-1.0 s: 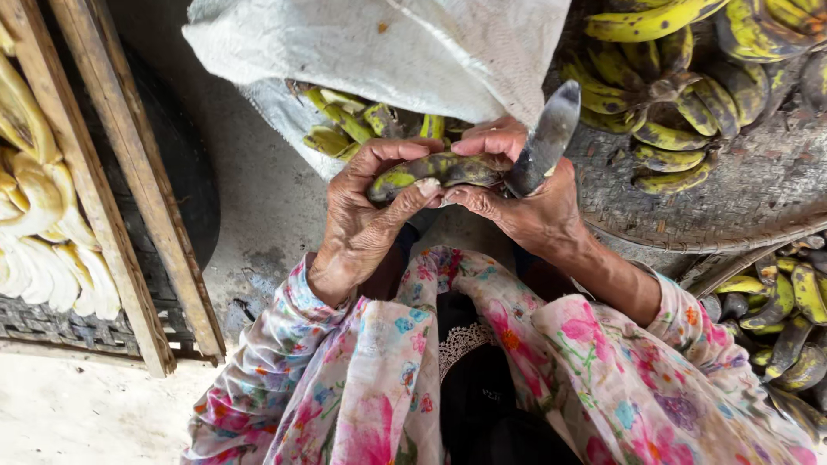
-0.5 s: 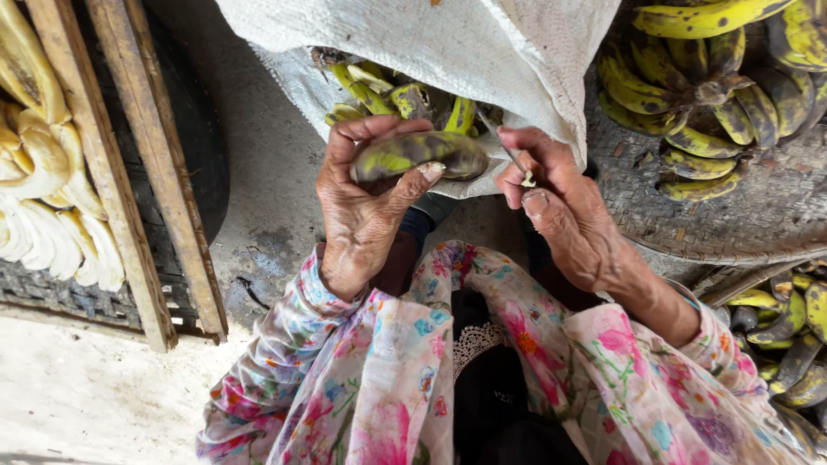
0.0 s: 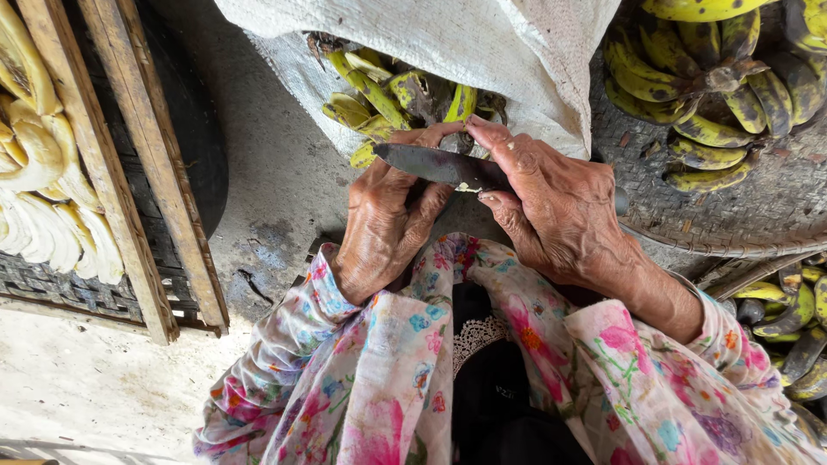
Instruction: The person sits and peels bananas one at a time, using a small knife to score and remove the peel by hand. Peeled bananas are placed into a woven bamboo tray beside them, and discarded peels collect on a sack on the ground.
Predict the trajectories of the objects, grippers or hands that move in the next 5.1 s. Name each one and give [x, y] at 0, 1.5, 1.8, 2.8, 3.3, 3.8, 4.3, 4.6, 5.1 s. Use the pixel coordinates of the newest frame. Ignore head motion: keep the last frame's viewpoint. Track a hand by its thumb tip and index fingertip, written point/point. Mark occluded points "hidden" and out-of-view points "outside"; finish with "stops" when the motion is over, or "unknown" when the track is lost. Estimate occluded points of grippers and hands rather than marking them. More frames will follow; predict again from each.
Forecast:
small banana: [433, 161] [394, 146] [416, 149] [428, 165] [410, 187] [327, 123] [346, 133] [364, 144] [404, 160]
steel knife with dark handle: [452, 168] [478, 157] [490, 162] [582, 119] [629, 128] [427, 164] [412, 187] [411, 183] [390, 151]
banana peel: hidden [442, 134] [451, 156] [463, 141] [473, 131] [437, 101] stops
left hand: [448, 181]/[448, 137] [357, 139]/[360, 114] [398, 146]/[394, 118] [426, 170]/[414, 119] [405, 183]/[414, 125] [244, 101]/[284, 82] [276, 106]/[314, 100] [303, 113]/[340, 106] [342, 124]/[387, 120]
right hand: [487, 201]/[476, 123] [464, 208]/[470, 143] [460, 189]/[487, 180] [483, 157]/[501, 162] [511, 147]/[520, 140] [468, 196]/[455, 158] [460, 205]/[443, 175] [453, 197]/[437, 170] [450, 181]/[447, 145]

